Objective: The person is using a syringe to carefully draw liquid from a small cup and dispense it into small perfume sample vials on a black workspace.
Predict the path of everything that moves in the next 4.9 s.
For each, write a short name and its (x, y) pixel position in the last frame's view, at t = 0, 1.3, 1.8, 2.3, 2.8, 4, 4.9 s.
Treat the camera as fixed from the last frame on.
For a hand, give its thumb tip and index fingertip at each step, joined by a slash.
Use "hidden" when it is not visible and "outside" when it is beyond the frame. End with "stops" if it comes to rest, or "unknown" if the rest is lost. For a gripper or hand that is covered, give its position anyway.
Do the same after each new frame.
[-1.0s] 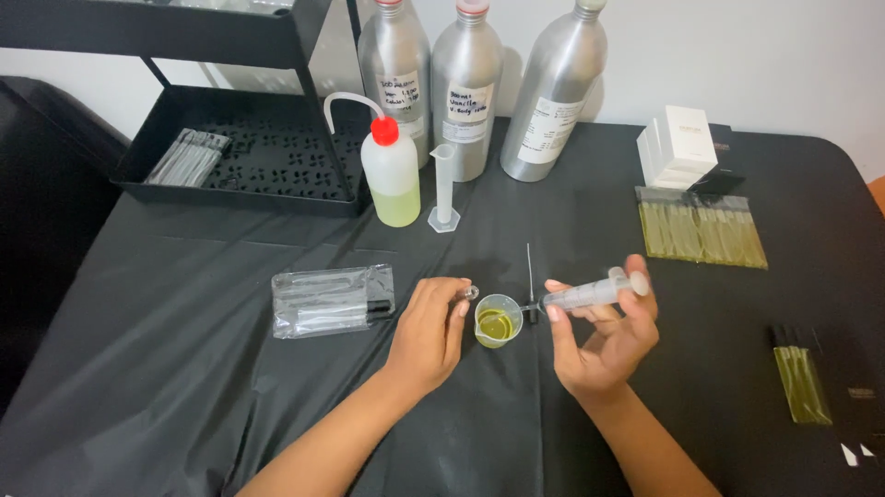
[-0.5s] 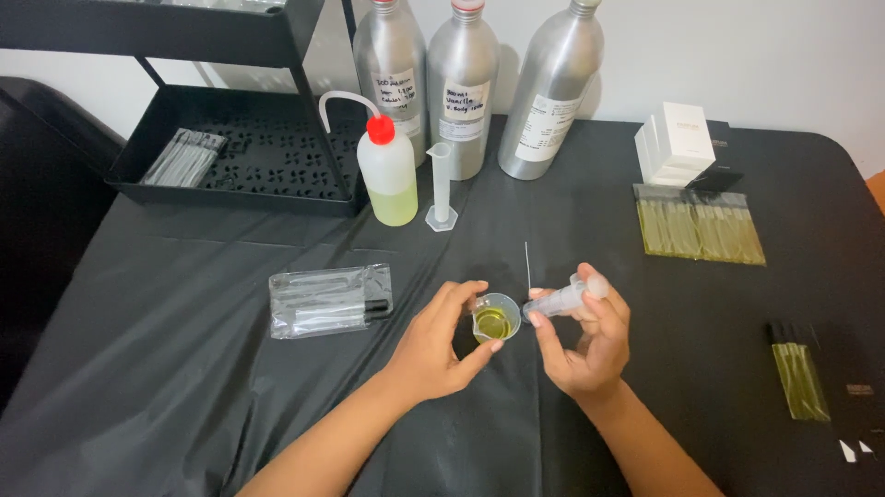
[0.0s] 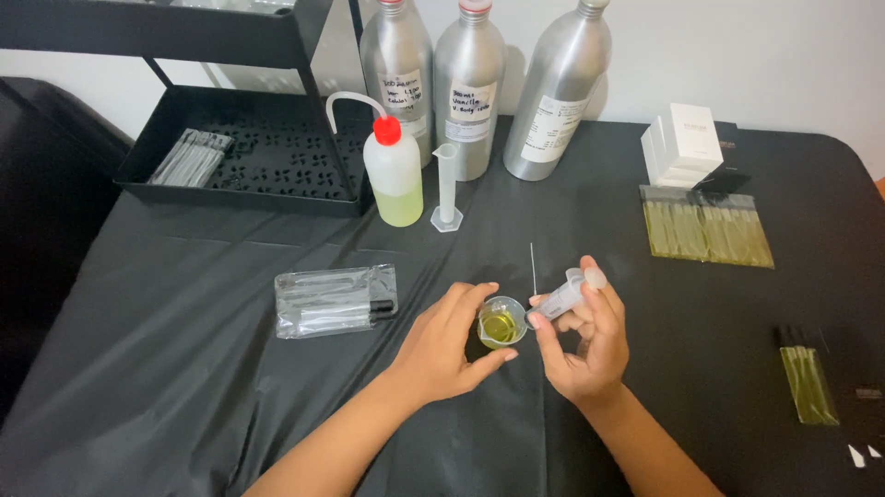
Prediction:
clear plastic syringe: (564, 297) (569, 300) (575, 293) (575, 308) (574, 307) (563, 316) (557, 318)
left hand: (512, 354)/(497, 286) (504, 349)/(498, 295) (504, 351)/(502, 298) (509, 351)/(501, 301) (510, 350)/(500, 302) (511, 352)/(498, 300) (441, 316)/(438, 326)
right hand: (542, 317)/(589, 287) (547, 322)/(596, 289) (551, 316)/(634, 276) (561, 322)/(609, 308) (563, 325)/(584, 323) (547, 331)/(567, 317) (538, 331)/(558, 320)

